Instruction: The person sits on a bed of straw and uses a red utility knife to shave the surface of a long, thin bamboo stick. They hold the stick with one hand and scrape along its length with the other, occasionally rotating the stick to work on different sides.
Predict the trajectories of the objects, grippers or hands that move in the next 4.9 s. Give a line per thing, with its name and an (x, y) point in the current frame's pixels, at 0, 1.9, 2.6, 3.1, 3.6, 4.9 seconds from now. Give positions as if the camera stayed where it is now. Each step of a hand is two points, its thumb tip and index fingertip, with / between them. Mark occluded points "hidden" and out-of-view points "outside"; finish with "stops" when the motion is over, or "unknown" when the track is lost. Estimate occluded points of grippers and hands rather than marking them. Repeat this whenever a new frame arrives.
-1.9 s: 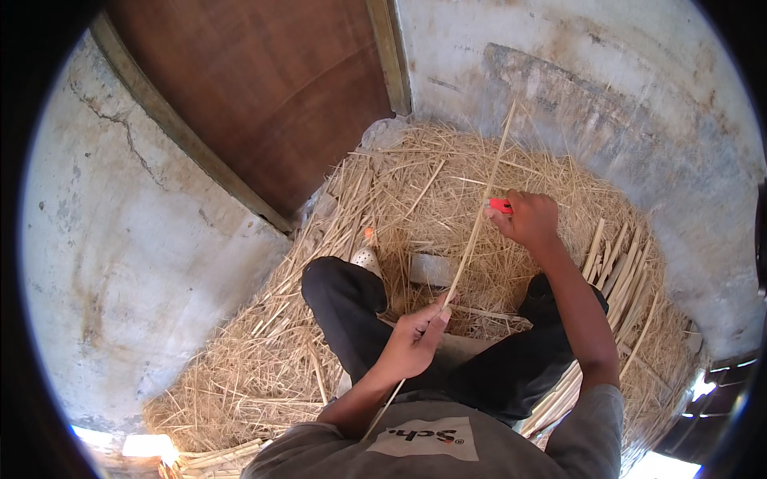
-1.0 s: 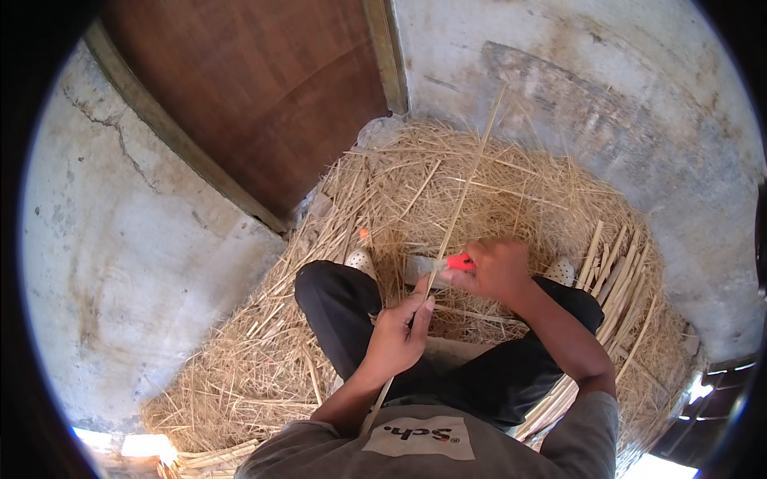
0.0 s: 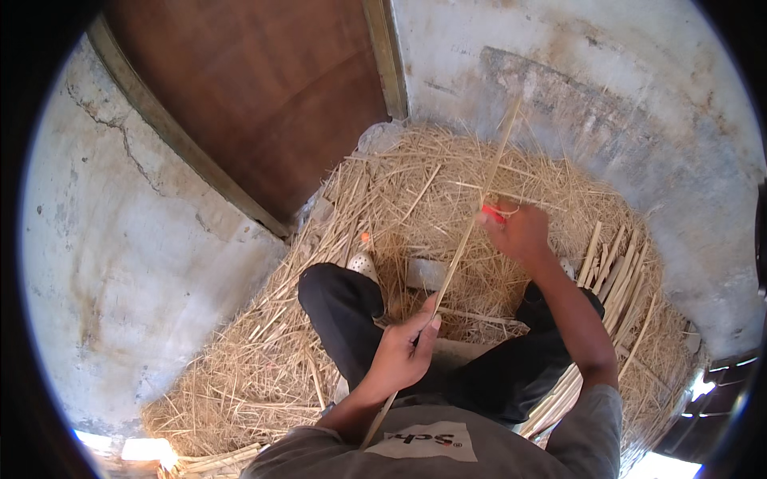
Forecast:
long thin bamboo stick: (455, 262) (456, 256) (436, 273) (322, 280) (409, 187) (521, 160)
red utility knife: (494, 214) (500, 230) (561, 223) hidden hidden hidden
machete: hidden hidden hidden (566, 417) (557, 421) (610, 383)
left hand: (438, 323)/(438, 302) (431, 295)/(452, 294) (402, 319)/(415, 307) (339, 230)/(385, 226) (430, 200)/(432, 223) (524, 158)/(519, 184)
right hand: (477, 217)/(504, 221) (478, 222)/(484, 243) (544, 233)/(553, 235) (527, 383)/(527, 385) (529, 407)/(532, 413) (572, 414)/(571, 417)

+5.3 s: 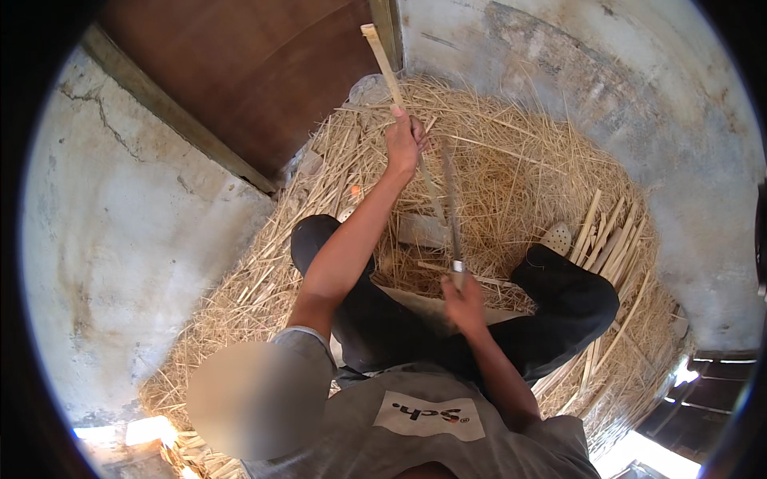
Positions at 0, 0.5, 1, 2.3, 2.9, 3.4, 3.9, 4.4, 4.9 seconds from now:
long thin bamboo stick: (407, 129) (393, 124) (402, 121) (393, 122) (397, 127) (412, 128) (404, 129) (409, 130) (399, 130)
machete: (454, 234) (438, 222) (450, 242) (459, 231) (427, 219) (436, 213) stops
left hand: (393, 106)/(413, 138) (378, 102)/(400, 127) (389, 98)/(407, 124) (380, 102)/(395, 114) (392, 109)/(402, 123) (407, 116)/(417, 134) (399, 115)/(409, 131) (402, 117)/(413, 133) (389, 114)/(401, 130)
right hand: (448, 283)/(455, 281) (436, 271)/(441, 268) (443, 276)/(452, 270) (453, 270)/(456, 271) (426, 266)/(432, 260) (424, 261)/(426, 257) (430, 265)/(434, 260) (424, 265)/(432, 254) (427, 263)/(432, 260)

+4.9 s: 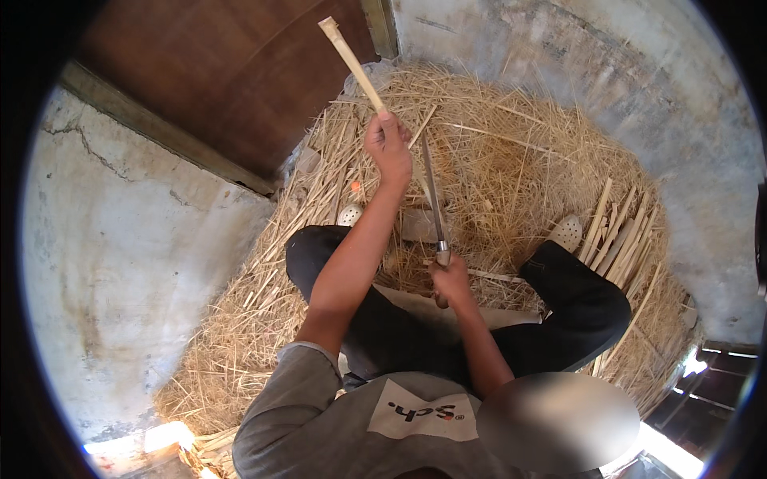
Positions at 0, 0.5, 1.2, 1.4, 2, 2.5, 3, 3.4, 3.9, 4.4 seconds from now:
long thin bamboo stick: (393, 129) (385, 127) (389, 127) (397, 126) (399, 128) (390, 129) (367, 120) (368, 132) (347, 130) (338, 137)
machete: (436, 218) (439, 229) (444, 237) (443, 237) (449, 233) (440, 244) (440, 236) (429, 235) (442, 247) (406, 232)
left hand: (381, 112)/(396, 129) (377, 111)/(391, 126) (377, 110)/(392, 124) (385, 111)/(399, 127) (389, 114)/(403, 131) (380, 113)/(394, 130) (362, 109)/(380, 123) (361, 120)/(376, 136) (338, 120)/(356, 133) (326, 130)/(347, 141)
right hand: (432, 266)/(437, 262) (437, 270)/(436, 270) (439, 270)/(441, 268) (436, 271)/(440, 269) (443, 277)/(442, 278) (433, 272)/(436, 269) (431, 270)/(435, 268) (423, 261)/(425, 263) (433, 275)/(439, 274) (402, 250)/(405, 252)

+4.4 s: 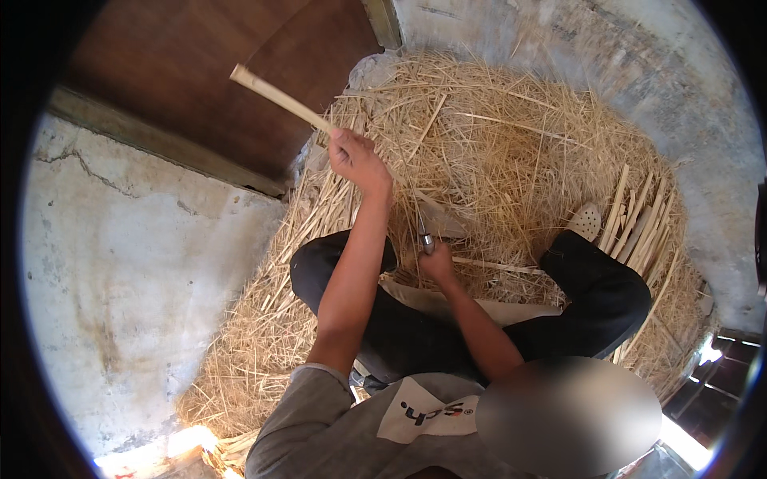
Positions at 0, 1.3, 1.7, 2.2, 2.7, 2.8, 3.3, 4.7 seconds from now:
long thin bamboo stick: (345, 138) (347, 126) (344, 129) (340, 130) (342, 130) (337, 130) (342, 131) (338, 123)
machete: (423, 228) (449, 242) (442, 241) (458, 246) (408, 220) (418, 229) (422, 231) (451, 243)
left hand: (332, 131)/(356, 141) (339, 119)/(360, 134) (333, 120)/(355, 134) (326, 121)/(349, 131) (323, 126)/(349, 126) (322, 128)/(347, 129) (327, 127)/(350, 131) (321, 119)/(346, 127)
right hand: (420, 247)/(423, 248) (439, 269)/(445, 265) (439, 270)/(445, 269) (446, 273)/(454, 272) (410, 250)/(413, 247) (415, 254)/(418, 251) (417, 254)/(420, 251) (442, 269)/(447, 264)

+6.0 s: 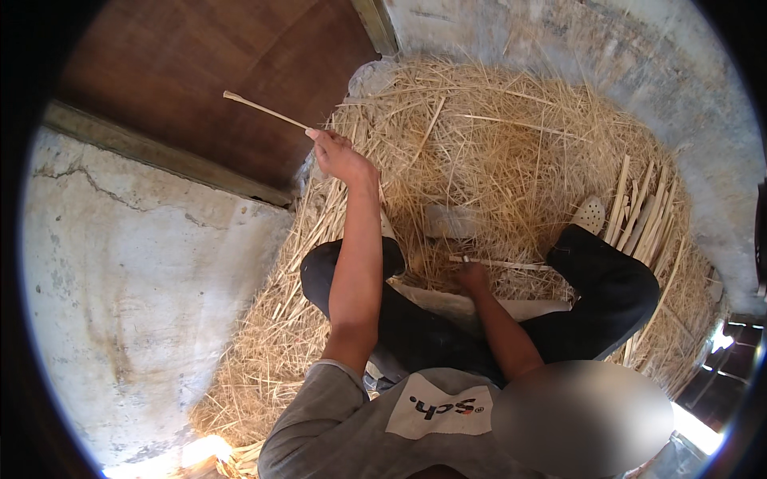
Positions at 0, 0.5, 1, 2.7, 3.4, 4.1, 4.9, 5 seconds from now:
long thin bamboo stick: (326, 137) (300, 176) (361, 170) (420, 198) (435, 214) (501, 257) (482, 242) (481, 239)
red utility knife: hidden hidden hidden hidden (612, 316) (583, 202) (512, 221) (515, 219)
machete: (464, 245) (501, 203) (688, 308) (604, 378) stops
left hand: (305, 134)/(333, 136) (186, 222)/(207, 198) (199, 239)/(218, 225) (252, 227)/(273, 221) (267, 254)/(289, 246) (485, 362)/(482, 329) (485, 257)/(500, 245) (483, 255)/(498, 243)
right hand: (457, 274)/(463, 271) (491, 252)/(492, 251) (647, 338)/(650, 335) (518, 343)/(519, 338) (604, 294)/(605, 286) (565, 174)/(556, 179) (503, 243)/(515, 209) (502, 242)/(519, 211)

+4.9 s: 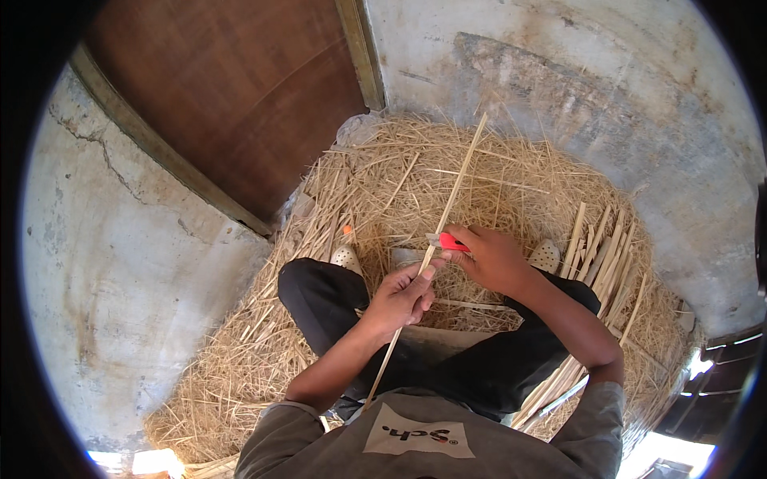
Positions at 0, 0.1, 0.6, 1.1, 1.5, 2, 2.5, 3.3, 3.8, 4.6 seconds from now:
long thin bamboo stick: (428, 259) (428, 256) (436, 263) (427, 269) (431, 277) (439, 283) (430, 284) (428, 275) (421, 277) (423, 278)
red utility knife: (454, 243) (457, 242) (465, 241) (458, 250) (459, 258) (490, 211) (547, 179) (456, 246) (447, 255) (453, 240)
left hand: (429, 268)/(444, 264) (428, 267)/(443, 263) (439, 279)/(446, 265) (425, 286)/(424, 259) (427, 302)/(427, 275) (425, 321)/(431, 295) (413, 320)/(433, 308) (424, 294)/(442, 283) (419, 297)/(432, 283) (420, 300)/(435, 287)
right hand: (445, 259)/(457, 234) (445, 260)/(461, 237) (445, 256)/(478, 249) (441, 257)/(474, 248) (442, 266)/(474, 259) (472, 220)/(497, 225) (530, 168)/(538, 183) (445, 243)/(475, 236) (435, 258)/(467, 247) (442, 240)/(473, 235)

